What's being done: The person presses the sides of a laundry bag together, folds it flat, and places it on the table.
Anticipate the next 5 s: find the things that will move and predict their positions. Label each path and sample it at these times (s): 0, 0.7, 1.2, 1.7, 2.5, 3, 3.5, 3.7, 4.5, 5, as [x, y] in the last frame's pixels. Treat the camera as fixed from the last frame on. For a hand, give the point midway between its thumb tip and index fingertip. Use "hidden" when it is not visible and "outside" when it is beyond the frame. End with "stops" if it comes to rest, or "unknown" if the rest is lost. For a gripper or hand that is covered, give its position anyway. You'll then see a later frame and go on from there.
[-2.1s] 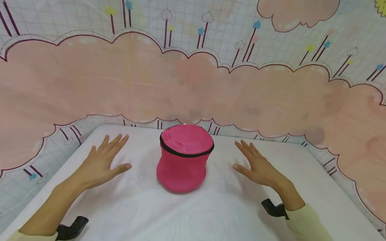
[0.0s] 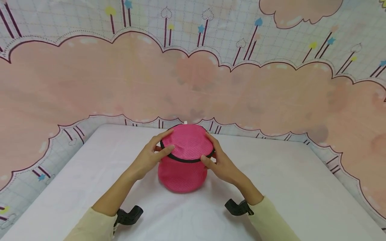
left hand: [169, 139] [169, 140] [172, 146] [173, 149] [172, 151] [172, 153] [173, 154] [173, 155] [174, 157] [174, 158]
right hand: [198, 145] [195, 146] [196, 147] [193, 150] [190, 153] [189, 154] [190, 155] [190, 155] [189, 158] [188, 159]

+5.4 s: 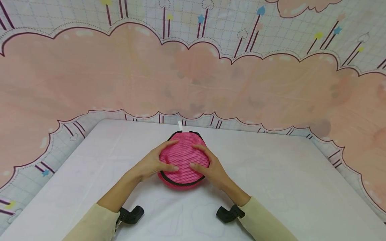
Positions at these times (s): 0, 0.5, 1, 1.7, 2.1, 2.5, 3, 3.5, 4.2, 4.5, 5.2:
left hand: [174, 154] [175, 155] [175, 155] [175, 155] [172, 153] [165, 142] [178, 154] [176, 156] [174, 161] stops
right hand: [187, 155] [187, 155] [186, 156] [186, 157] [189, 155] [197, 146] [188, 146] [186, 148] [182, 155] stops

